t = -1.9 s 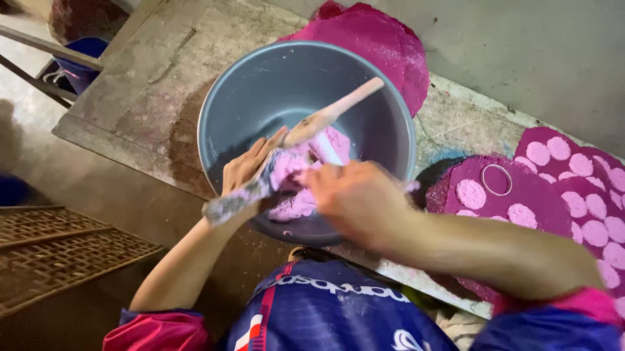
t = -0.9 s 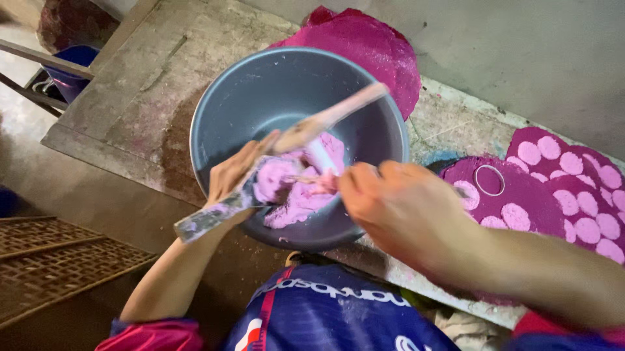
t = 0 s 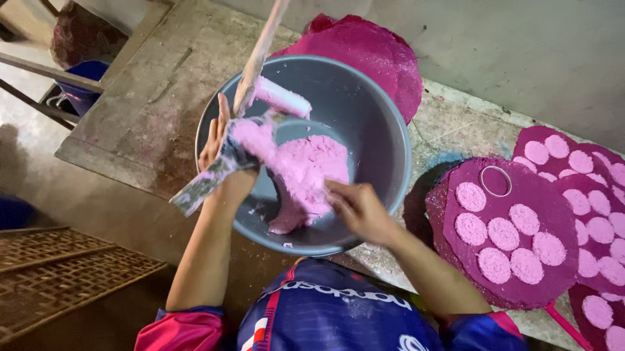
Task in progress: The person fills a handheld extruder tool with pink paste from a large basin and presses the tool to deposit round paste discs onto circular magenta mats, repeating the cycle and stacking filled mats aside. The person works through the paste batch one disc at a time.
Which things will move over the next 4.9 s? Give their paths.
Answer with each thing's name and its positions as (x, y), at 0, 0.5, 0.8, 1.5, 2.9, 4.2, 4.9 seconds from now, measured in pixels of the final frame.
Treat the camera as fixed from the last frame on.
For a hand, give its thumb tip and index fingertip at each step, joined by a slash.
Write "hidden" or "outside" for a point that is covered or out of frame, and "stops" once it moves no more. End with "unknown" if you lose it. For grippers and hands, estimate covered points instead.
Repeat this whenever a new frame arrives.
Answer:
wooden lever extruder with brass nozzle: (242, 132) (200, 107) (347, 201) (434, 293) (547, 254) (443, 221) (438, 218)
metal paste spatula: (298, 174) (282, 186) (281, 193) (279, 208) stops
thin metal ring: (495, 180) (495, 180) (495, 180) (495, 180) (437, 225) hidden (433, 242)
round magenta mesh mat: (504, 232) (504, 232) (504, 232) (504, 232) (470, 227) (501, 227) (501, 227)
left hand: (263, 141)/(242, 117) (223, 119)/(202, 99) (327, 229)/(337, 203) (418, 307)/(425, 294) (413, 252)/(416, 236) (389, 166)/(397, 167) (390, 159)/(399, 164)
right hand: (328, 196)/(324, 182) (311, 205)/(301, 190) (401, 177)/(388, 118) (485, 343)/(502, 306) (534, 315)/(503, 272) (479, 241)/(472, 282) (469, 239)/(464, 271)

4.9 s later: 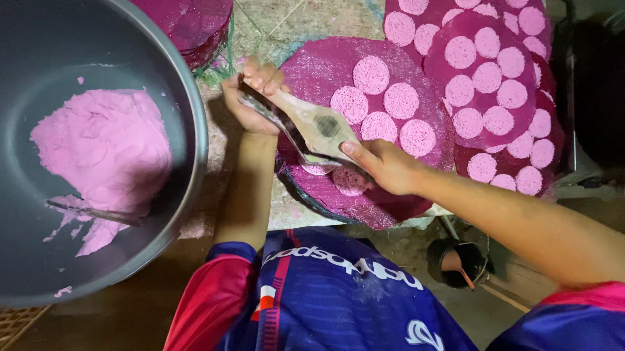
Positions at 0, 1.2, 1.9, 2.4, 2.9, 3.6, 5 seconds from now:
wooden lever extruder with brass nozzle: (314, 132) (413, 101) (378, 105) (308, 89) (317, 80) (319, 81) (458, 112)
thin metal ring: (317, 159) (317, 153) (309, 113) (310, 114) (310, 114) (310, 114) (311, 77)
left hand: (237, 76)/(249, 80) (317, 179)/(312, 118) (308, 87)/(295, 41) (203, 34)/(236, 50) (220, 20)/(249, 40) (227, 19)/(252, 35) (321, 97)/(285, 37)
right hand: (348, 146)/(358, 175) (457, 154)/(405, 145) (419, 136)/(390, 164) (342, 97)/(357, 126) (347, 91)/(358, 100) (346, 88)/(356, 104) (467, 154)/(434, 157)

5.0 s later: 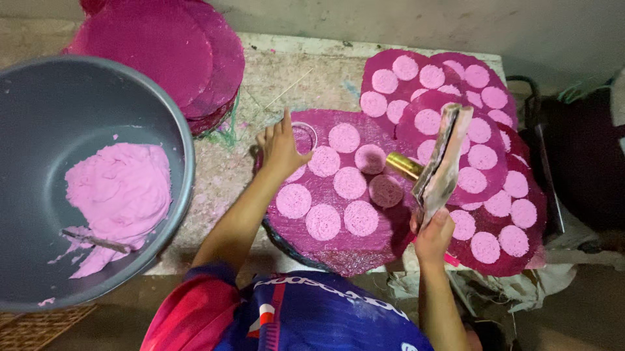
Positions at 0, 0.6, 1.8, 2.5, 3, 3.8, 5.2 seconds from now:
wooden lever extruder with brass nozzle: (435, 171) (322, 263) (15, 232) (38, 244) (31, 240) (105, 210) (3, 173)
metal paste spatula: (98, 241) (98, 241) (98, 241) (155, 197) (146, 240) (42, 238) (92, 195)
left hand: (313, 155)/(282, 108) (350, 279)/(366, 270) (59, 249)/(51, 237) (73, 234)/(55, 228) (69, 225)/(38, 217) (134, 223)/(98, 184) (37, 175)/outside
right hand: (445, 210)/(418, 213) (372, 287)/(390, 252) (151, 182)/(113, 150) (199, 197)/(196, 190) (211, 249)/(189, 238) (157, 229)/(139, 211) (159, 203)/(149, 187)

